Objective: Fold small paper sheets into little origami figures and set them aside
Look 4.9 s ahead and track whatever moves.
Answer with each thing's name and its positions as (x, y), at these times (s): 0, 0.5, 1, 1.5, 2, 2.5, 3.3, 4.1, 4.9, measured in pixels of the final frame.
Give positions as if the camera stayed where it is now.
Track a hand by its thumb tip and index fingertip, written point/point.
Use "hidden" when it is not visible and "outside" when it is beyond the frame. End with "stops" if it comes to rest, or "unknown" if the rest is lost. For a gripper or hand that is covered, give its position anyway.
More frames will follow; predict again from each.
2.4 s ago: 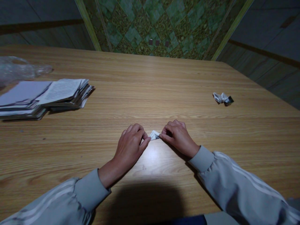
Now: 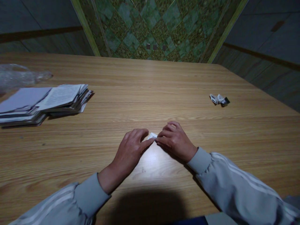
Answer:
left hand: (152, 144)/(153, 139) (152, 157)/(155, 142) (146, 157)/(147, 146) (145, 155)/(149, 146) (146, 144)/(147, 133) (151, 137)/(152, 136) (151, 137)/(151, 129) (153, 138)/(147, 131) (153, 139)/(152, 130)
right hand: (156, 142)/(156, 142) (156, 143)/(157, 144) (156, 144)/(157, 144) (155, 139)/(158, 136) (156, 139)/(159, 139) (156, 137)/(154, 133) (156, 139)/(153, 129) (160, 136)/(157, 133) (156, 139)/(150, 132)

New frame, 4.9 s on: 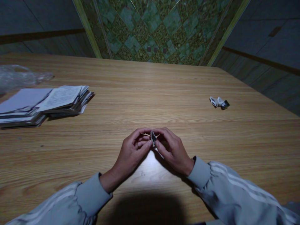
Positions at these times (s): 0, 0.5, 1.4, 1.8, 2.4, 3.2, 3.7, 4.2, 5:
small folded printed paper: (153, 138) (152, 139) (153, 137) (154, 141) (156, 143) (154, 141) (154, 142) (155, 145) (155, 145)
left hand: (153, 141)/(152, 133) (151, 141)/(151, 131) (156, 141)/(153, 140) (157, 144)/(156, 145) (155, 142)/(156, 146) (157, 145)/(154, 147) (156, 146)/(154, 151) (151, 143)/(151, 149) (151, 142)/(151, 147)
right hand: (156, 142)/(150, 134) (159, 141)/(151, 140) (155, 140)/(157, 133) (153, 141)/(155, 143) (156, 140)/(157, 144) (156, 139)/(159, 142) (155, 140)/(157, 143) stops

